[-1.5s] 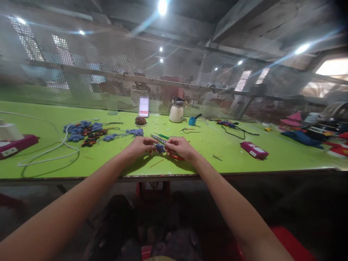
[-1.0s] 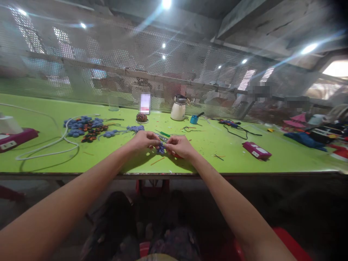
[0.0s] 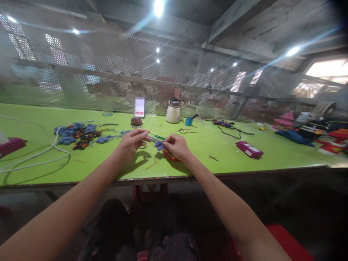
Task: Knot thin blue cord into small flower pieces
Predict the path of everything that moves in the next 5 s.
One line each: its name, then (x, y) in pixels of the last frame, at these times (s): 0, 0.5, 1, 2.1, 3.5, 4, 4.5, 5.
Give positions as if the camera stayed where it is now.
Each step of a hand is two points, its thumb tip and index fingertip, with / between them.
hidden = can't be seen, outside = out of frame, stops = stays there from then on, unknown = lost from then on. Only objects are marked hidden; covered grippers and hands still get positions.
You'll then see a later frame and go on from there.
small knotted blue cord flower: (159, 146) (157, 146) (153, 144) (152, 145) (154, 151) stops
left hand: (149, 136)/(150, 134) (159, 147)/(161, 144) (155, 144)/(155, 144) (155, 146)/(154, 143) (154, 149)/(153, 151) (155, 149)/(155, 150) (155, 149)/(154, 150) (151, 148)/(149, 148)
right hand: (162, 144)/(166, 145) (160, 143)/(165, 144) (160, 147)/(161, 147) (152, 160)/(152, 162) (160, 148)/(158, 149) (158, 146)/(161, 150) (156, 152)/(157, 153) (155, 156)/(155, 157)

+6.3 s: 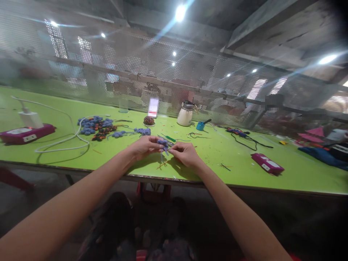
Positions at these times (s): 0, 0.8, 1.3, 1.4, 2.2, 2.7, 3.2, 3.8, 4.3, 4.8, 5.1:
small knotted blue cord flower: (164, 145) (164, 151) (165, 151) (162, 153) (156, 156) (163, 157) (164, 160) (167, 158) (163, 157) (163, 156) (163, 159)
left hand: (165, 148)/(165, 143) (166, 155)/(167, 149) (165, 155)/(166, 147) (165, 155)/(166, 146) (163, 156)/(168, 147) (160, 150)/(166, 147) (166, 155)/(167, 153) unknown
right hand: (169, 151)/(171, 154) (173, 143)/(173, 144) (166, 148)/(164, 146) (163, 150)/(160, 149) (157, 156)/(156, 158) (163, 150)/(165, 153) (165, 148)/(166, 151) (165, 148)/(166, 148) (166, 144)/(168, 146) (165, 149)/(166, 148) (168, 148)/(167, 147)

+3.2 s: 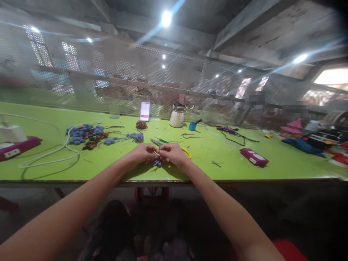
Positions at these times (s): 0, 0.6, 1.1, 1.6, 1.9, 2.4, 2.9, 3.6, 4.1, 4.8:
right hand: (157, 152)/(159, 154) (158, 151)/(159, 152) (158, 148)/(160, 149) (158, 152)/(159, 152) (160, 151)/(160, 150) (157, 150)/(156, 149) (158, 154)/(158, 154) (155, 159)/(160, 164) (160, 159)/(159, 162) (160, 156)/(156, 155)

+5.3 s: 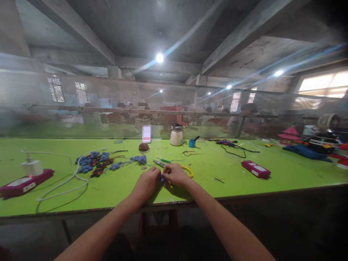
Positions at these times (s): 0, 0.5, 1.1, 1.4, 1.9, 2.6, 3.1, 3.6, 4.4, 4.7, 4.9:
left hand: (159, 174)/(159, 178) (158, 174)/(159, 178) (156, 176)/(157, 179) (151, 178)/(153, 181) (153, 183)/(151, 186) (162, 175)/(158, 184) (162, 180)/(159, 183) (162, 180)/(161, 177) (163, 181)/(164, 181) (164, 176)/(162, 183) (164, 173)/(164, 178)
right hand: (165, 176)/(164, 176) (164, 177)/(165, 176) (169, 175)/(164, 173) (169, 177)/(164, 178) (169, 176)/(165, 178) (168, 174)/(162, 175) (164, 177)/(158, 178) (168, 172)/(163, 171) (165, 177)/(159, 177) (161, 172)/(158, 170) (163, 171)/(160, 171)

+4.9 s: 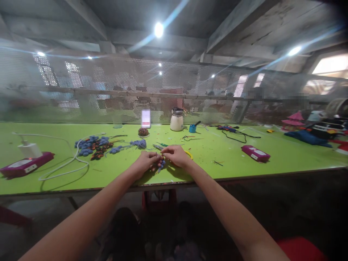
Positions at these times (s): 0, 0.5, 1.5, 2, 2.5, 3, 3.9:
left hand: (164, 156)/(163, 162) (164, 157)/(162, 163) (160, 153)/(158, 159) (159, 153)/(157, 159) (162, 163)/(158, 159) (158, 160)/(158, 162) (157, 158)/(157, 160)
right hand: (163, 155)/(160, 154) (164, 160)/(162, 163) (164, 157)/(162, 160) (162, 161)/(162, 164) (164, 162)/(164, 166) (165, 159)/(160, 159) (162, 161)/(158, 160)

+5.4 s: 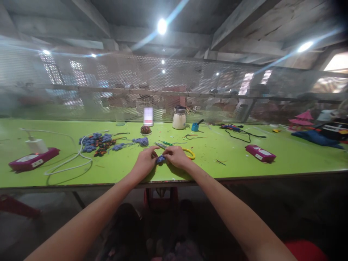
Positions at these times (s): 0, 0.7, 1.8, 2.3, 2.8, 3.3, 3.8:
small knotted blue cord flower: (160, 159) (160, 158) (164, 152) stops
left hand: (157, 157)/(160, 149) (153, 161)/(158, 159) (166, 151)/(163, 153) (165, 148)/(164, 149) (164, 149)/(163, 149) (162, 149)/(161, 151) (165, 149)/(163, 152)
right hand: (165, 156)/(162, 157) (169, 155)/(165, 157) (165, 147)/(165, 143) (165, 148)/(164, 141) (166, 147)/(165, 144) (161, 154)/(165, 156) (165, 151)/(167, 153)

